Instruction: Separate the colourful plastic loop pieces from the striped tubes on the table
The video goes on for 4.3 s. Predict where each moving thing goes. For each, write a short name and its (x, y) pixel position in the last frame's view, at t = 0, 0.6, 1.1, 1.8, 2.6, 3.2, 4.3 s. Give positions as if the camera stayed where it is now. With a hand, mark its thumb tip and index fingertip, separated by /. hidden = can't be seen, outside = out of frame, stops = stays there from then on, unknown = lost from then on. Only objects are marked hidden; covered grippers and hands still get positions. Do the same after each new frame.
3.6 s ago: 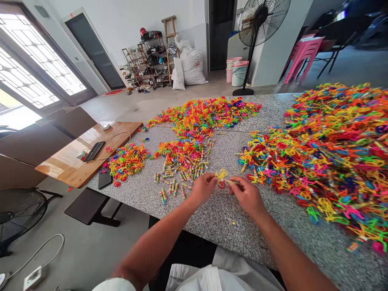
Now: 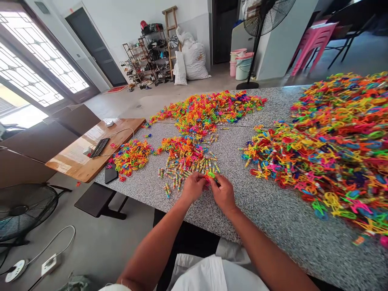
orange and blue loop piece with striped tube: hidden hidden (218, 173) (213, 174) (212, 182) (236, 163) (233, 163)
pink and green loop piece with striped tube: (209, 177) (205, 184) (207, 186) (207, 186) (207, 186) (207, 186) (204, 180)
left hand: (206, 180)/(206, 180) (204, 179)/(205, 182) (201, 182)/(203, 185) (211, 179)/(211, 178) (213, 182)/(212, 183) (205, 176)/(206, 176) (204, 182)/(203, 172)
right hand: (211, 179)/(208, 176) (211, 185)/(205, 180) (216, 174)/(215, 177) (213, 180)/(210, 179) (219, 180)/(218, 182) (245, 165)/(242, 165) (212, 180)/(215, 179)

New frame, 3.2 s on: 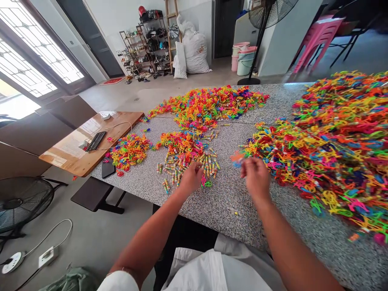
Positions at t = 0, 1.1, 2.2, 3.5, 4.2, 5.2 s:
pink and green loop piece with striped tube: (206, 183) (205, 176) (212, 175) (216, 180) hidden hidden
left hand: (205, 172)/(206, 172) (204, 178)/(203, 168) (213, 175)/(211, 170) (217, 182)/(215, 177) (206, 151)/(207, 147) (196, 139)/(197, 137)
right hand: (247, 161)/(244, 162) (213, 176)/(215, 175) (215, 182)/(216, 177) (219, 184)/(220, 185) (214, 156)/(211, 150) (215, 172)/(213, 171)

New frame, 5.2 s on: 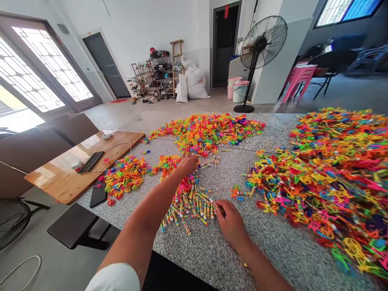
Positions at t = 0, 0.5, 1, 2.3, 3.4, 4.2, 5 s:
purple, yellow and blue loop piece with striped tube: hidden (217, 191) (226, 204) hidden hidden hidden hidden
blue and pink loop piece with striped tube: hidden hidden hidden hidden (204, 196) (219, 209) (221, 214)
left hand: (197, 165)/(198, 164) (215, 189)/(211, 187) (226, 205)/(223, 207) (193, 191)/(191, 188) (207, 192)/(204, 193) (221, 211)/(217, 211) (225, 216)/(219, 217)
right hand: (218, 207)/(215, 205) (227, 202)/(225, 199) (238, 211)/(234, 205) (218, 214)/(217, 215) (226, 203)/(223, 200) (231, 210)/(227, 208) (235, 217)/(230, 213)

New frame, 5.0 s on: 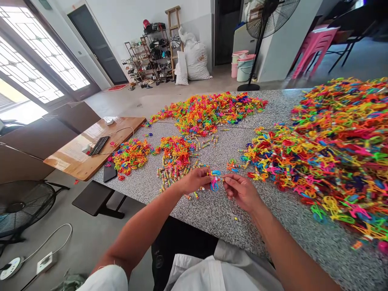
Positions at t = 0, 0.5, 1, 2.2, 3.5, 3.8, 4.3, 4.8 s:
blue and pink loop piece with striped tube: (215, 179) (248, 158) hidden hidden hidden hidden hidden hidden
orange and green loop piece: hidden hidden hidden (201, 168) (209, 173) (207, 175) (209, 195) (125, 162)
striped tube: hidden hidden hidden (212, 174) (215, 177) (214, 178) (217, 197) (215, 193)
left hand: (217, 179)/(213, 181) (201, 161)/(202, 156) (190, 160)/(188, 155) (205, 170)/(206, 171) (211, 177)/(208, 180) (209, 178)/(207, 180) (211, 197)/(211, 203) (138, 160)/(134, 157)
right hand: (226, 179)/(223, 179) (257, 164)/(255, 164) (204, 184)/(205, 184) (210, 176)/(210, 173) (215, 178)/(215, 176) (214, 179)/(213, 177) (216, 198)/(216, 198) (216, 193)/(217, 192)

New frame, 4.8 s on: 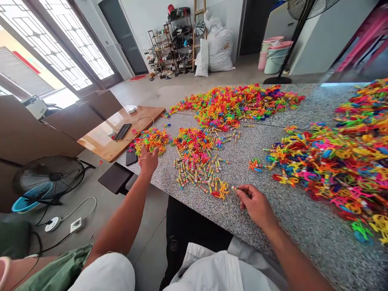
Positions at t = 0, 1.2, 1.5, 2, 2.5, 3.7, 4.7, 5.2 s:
yellow and red loop piece: (222, 191) (227, 178) (228, 179) (230, 182) (232, 181) hidden hidden hidden
left hand: (159, 148)/(155, 145) (226, 177)/(228, 182) (228, 177)/(228, 183) (231, 180)/(229, 186) (231, 180)/(230, 184) (257, 169)/(251, 165) (196, 146)/(195, 137) (200, 149)/(197, 148)
right hand: (236, 190)/(236, 190) (234, 184)/(233, 184) (234, 185)/(233, 184) (237, 188)/(234, 186) (240, 188)/(238, 185) (282, 169)/(278, 167) (223, 165)/(222, 163) (226, 168)/(227, 168)

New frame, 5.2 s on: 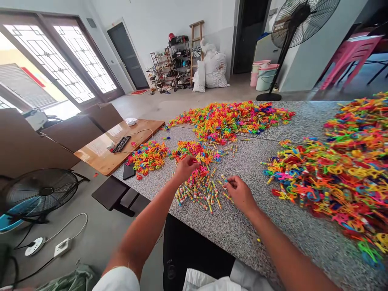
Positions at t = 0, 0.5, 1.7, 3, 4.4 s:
pink and yellow loop piece with striped tube: (195, 164) (221, 183) (225, 192) hidden hidden
pink loop piece with striped tube: hidden hidden hidden (198, 166) (228, 179)
left hand: (199, 163)/(196, 162) (223, 190)/(220, 189) (222, 194)/(225, 186) (201, 170)/(200, 169) (221, 181)/(221, 180)
right hand: (226, 183)/(227, 182) (228, 183)/(229, 182) (234, 195)/(232, 196) (226, 183)/(229, 183) (236, 181)/(238, 183)

